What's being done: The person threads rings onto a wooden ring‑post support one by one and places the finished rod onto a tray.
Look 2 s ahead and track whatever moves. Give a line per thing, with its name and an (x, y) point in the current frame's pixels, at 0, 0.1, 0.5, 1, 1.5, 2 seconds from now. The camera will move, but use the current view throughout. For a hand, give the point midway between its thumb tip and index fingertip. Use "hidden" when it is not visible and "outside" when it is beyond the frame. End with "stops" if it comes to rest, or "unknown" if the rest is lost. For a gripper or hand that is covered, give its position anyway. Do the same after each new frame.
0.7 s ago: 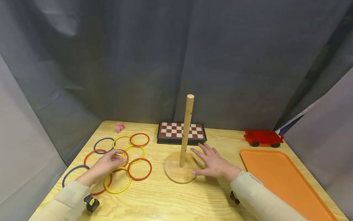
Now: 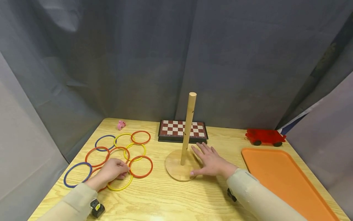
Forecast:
red plastic ring: (141, 167) (141, 167) (141, 166) (140, 170) (147, 146) (163, 106)
left hand: (136, 168) (137, 168) (137, 169) (137, 166) (143, 146) (156, 111)

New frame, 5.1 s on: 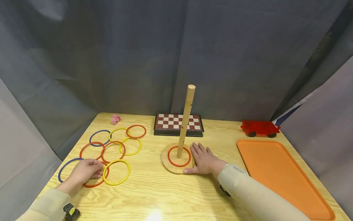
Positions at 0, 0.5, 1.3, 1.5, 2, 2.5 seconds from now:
yellow plastic ring: (116, 173) (117, 172) (109, 174) (112, 159) (135, 114) (170, 80)
left hand: (110, 165) (113, 167) (109, 163) (112, 154) (131, 113) (160, 79)

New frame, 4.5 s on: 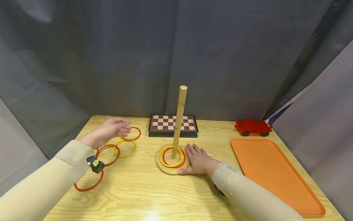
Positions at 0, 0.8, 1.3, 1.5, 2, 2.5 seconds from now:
blue plastic ring: hidden (66, 174) (66, 173) (65, 172) (71, 132) (132, 95)
left hand: (137, 124) (86, 165) (86, 172) (82, 171) (68, 129) (125, 95)

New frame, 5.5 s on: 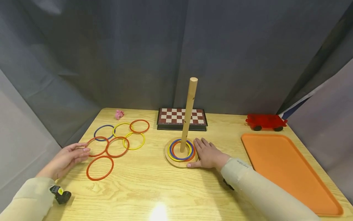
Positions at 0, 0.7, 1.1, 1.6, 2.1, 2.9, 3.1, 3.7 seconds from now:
red plastic ring: (100, 168) (100, 168) (100, 168) (98, 168) (98, 169) (128, 121) (143, 99) (195, 81)
left hand: (94, 146) (98, 155) (102, 158) (100, 159) (99, 159) (124, 125) (137, 103) (183, 85)

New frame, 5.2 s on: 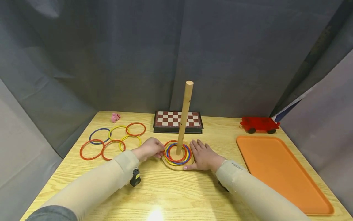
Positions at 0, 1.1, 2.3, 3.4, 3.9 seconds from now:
red plastic ring: (114, 150) (114, 150) (113, 150) (113, 136) (134, 101)
left hand: (170, 148) (135, 122) (112, 145) (111, 132) (132, 98)

